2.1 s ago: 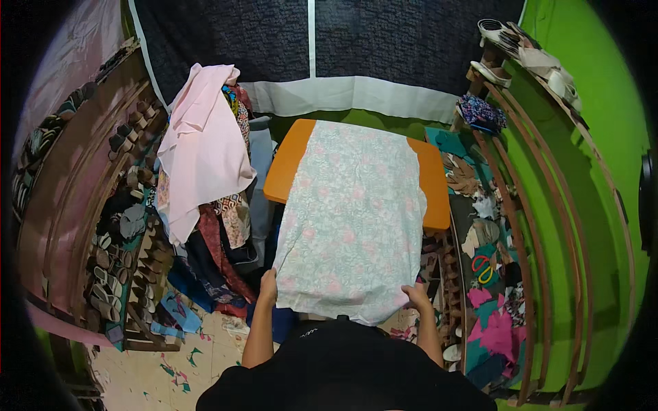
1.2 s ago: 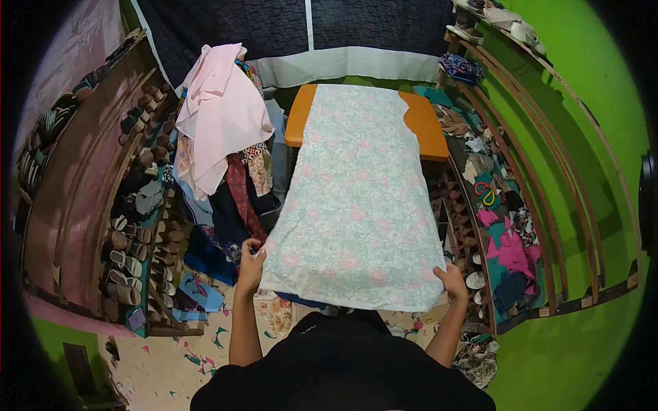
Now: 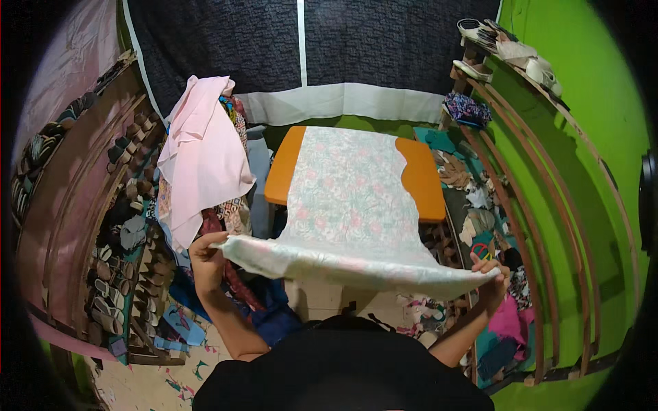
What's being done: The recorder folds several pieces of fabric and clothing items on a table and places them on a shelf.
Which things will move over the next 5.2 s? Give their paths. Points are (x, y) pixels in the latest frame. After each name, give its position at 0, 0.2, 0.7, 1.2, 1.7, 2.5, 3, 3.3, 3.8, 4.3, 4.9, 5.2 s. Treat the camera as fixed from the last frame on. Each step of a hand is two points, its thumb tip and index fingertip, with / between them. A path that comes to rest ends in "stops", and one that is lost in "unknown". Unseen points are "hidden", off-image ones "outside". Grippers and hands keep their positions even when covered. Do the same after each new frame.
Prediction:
floral fabric: (352, 216) (359, 198) (362, 171) (349, 153) (364, 164) (356, 192) (351, 187) (355, 180) (354, 181) (365, 180) (366, 183) (362, 166)
left hand: (227, 246)/(222, 232) (233, 226)/(226, 220) (267, 107)/(273, 110) (320, 113)/(310, 109) (320, 184)/(308, 175) (296, 251)/(286, 252) (304, 232)/(294, 220) (317, 203)/(305, 191) (315, 181)/(308, 169) (336, 167)/(328, 157) (337, 144)/(334, 147) (327, 142)/(328, 142)
right hand: (505, 279)/(488, 270) (517, 251)/(501, 249) (490, 164)/(483, 161) (399, 117)/(412, 113) (405, 190)/(424, 189) (412, 243)/(418, 245) (408, 236)/(419, 230) (399, 205)/(411, 199) (405, 199)/(418, 193) (418, 184)/(431, 181) (423, 167)/(429, 169) (438, 166)/(443, 165)

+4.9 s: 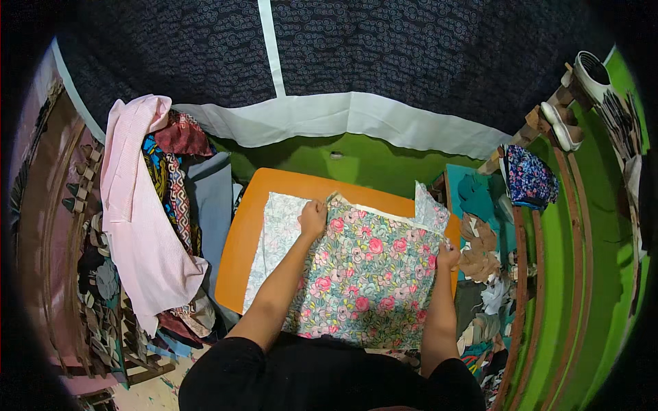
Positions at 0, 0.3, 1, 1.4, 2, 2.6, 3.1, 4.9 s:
floral fabric: (360, 269) (352, 280) (310, 317) (331, 277) (335, 266) stops
left hand: (326, 208)/(322, 211) (299, 250)/(303, 245) (173, 284)/(179, 279) (267, 209)/(265, 212) (262, 198)/(262, 200) (276, 200)/(267, 196) (346, 247)/(343, 225) (336, 219)/(330, 212)
right hand: (444, 245)/(451, 247) (462, 274)/(469, 272) (459, 338)/(482, 316) (419, 247)/(427, 243) (420, 230)/(426, 231) (416, 225)/(422, 232) (447, 243)/(450, 249) (382, 286)/(393, 275)

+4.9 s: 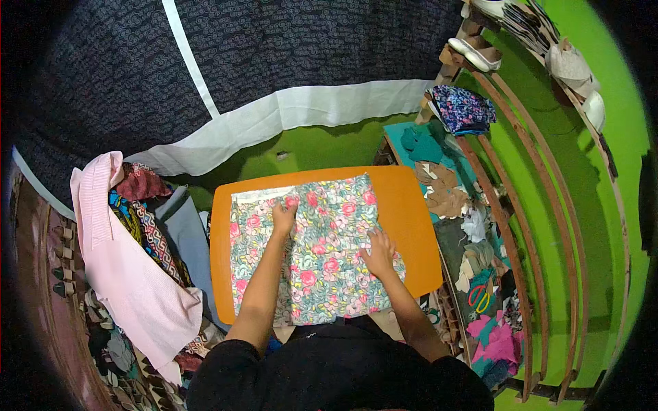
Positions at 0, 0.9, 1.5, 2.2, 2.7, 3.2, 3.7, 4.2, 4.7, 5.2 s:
floral fabric: (314, 252) (316, 238) (332, 235) (328, 243) (322, 249) (321, 260) (329, 280) (340, 306) (336, 286) (322, 245)
left hand: (294, 207)/(287, 204) (367, 224)/(366, 201) (379, 200)/(377, 179) (327, 280)/(322, 260) (257, 317)/(231, 314) (274, 321)/(243, 314) (281, 354)/(276, 355) (295, 380)/(293, 374) (242, 323)/(229, 311) (231, 229)/(230, 229)
right hand: (360, 251)/(366, 237) (389, 266)/(401, 260) (381, 263)/(387, 254) (411, 289)/(418, 285) (395, 297)/(415, 294) (391, 314)/(394, 310) (402, 334)/(405, 322) (425, 336)/(427, 323) (451, 266)/(456, 252) (407, 192)/(409, 188)

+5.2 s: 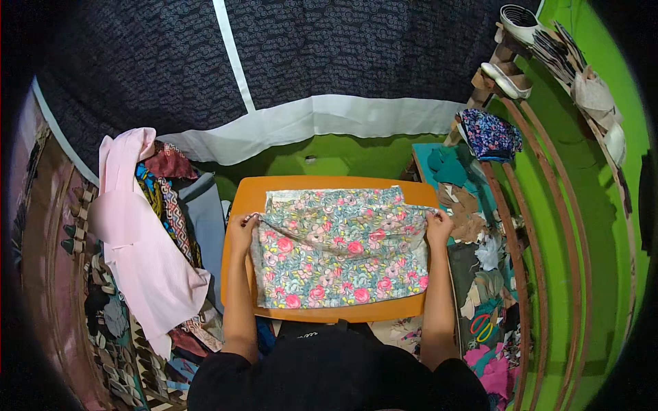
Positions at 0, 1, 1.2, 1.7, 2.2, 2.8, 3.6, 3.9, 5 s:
floral fabric: (339, 250) (344, 241) (344, 242) (342, 243) (347, 269) (344, 247) (394, 243) (397, 238) (391, 245)
left hand: (256, 218)/(254, 217) (282, 269)/(265, 261) (279, 278)/(264, 270) (273, 282)/(263, 280) (261, 292)/(258, 287) (303, 264)/(300, 264) (379, 286)/(386, 268) (376, 257)/(372, 239) (361, 259)/(352, 254)
right hand: (429, 213)/(432, 210) (404, 257)/(422, 246) (406, 265)/(423, 254) (412, 274)/(426, 268) (432, 279)/(427, 280) (377, 256)/(386, 238) (435, 249)/(424, 251) (416, 253)/(422, 249) (414, 280)/(412, 279)

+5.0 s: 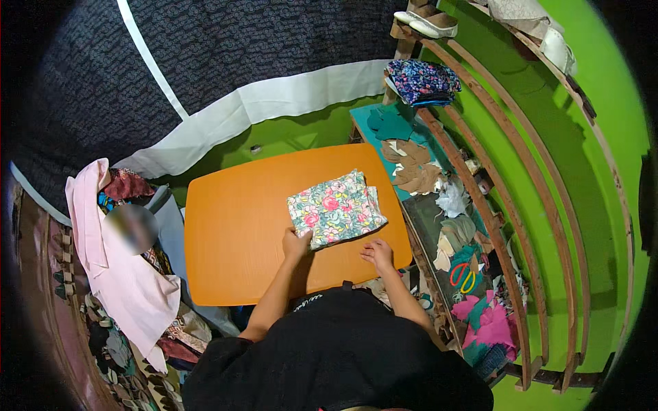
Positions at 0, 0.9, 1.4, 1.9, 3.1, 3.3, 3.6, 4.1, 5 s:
floral fabric: (336, 210) (321, 223) (403, 135) (423, 68) (410, 65) (415, 73) (400, 69) (411, 69) (411, 69)
left hand: (309, 231)/(300, 228) (292, 203)/(311, 191) (329, 109)/(371, 111) (399, 68)/(399, 65) (365, 113)/(368, 116) (358, 127)/(361, 130) (324, 159)/(326, 160) (231, 259)/(235, 259) (166, 327)/(171, 321)
right hand: (371, 240)/(369, 240) (352, 239)/(343, 210) (412, 149)/(407, 137) (435, 79)/(433, 79) (426, 75)/(422, 74) (428, 80)/(423, 82) (420, 85)/(431, 94) (299, 245)/(297, 237) (169, 276)/(166, 258)

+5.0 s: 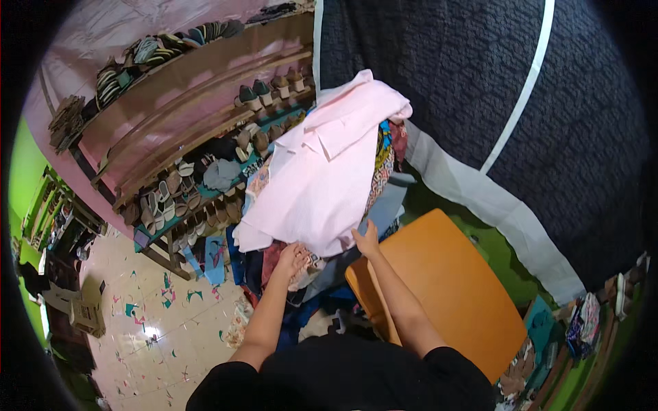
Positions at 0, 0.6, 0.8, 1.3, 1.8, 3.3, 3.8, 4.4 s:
light pink striped fabric: (321, 170) (333, 177) (337, 186) (360, 220) (427, 240) (470, 326) (459, 314) (449, 319)
left hand: (296, 242)/(301, 242) (272, 220)/(284, 217) (272, 221)/(284, 214) (298, 216)/(305, 208) (439, 212)/(448, 218) (446, 268)/(447, 273) (375, 261)/(367, 252) (367, 265)/(368, 256)
right hand: (353, 231)/(366, 220) (382, 227)/(378, 224) (384, 248)/(378, 246) (413, 318)/(409, 311) (416, 349)/(413, 343) (465, 373)/(482, 369) (467, 376)/(484, 372) (444, 400)/(452, 406)

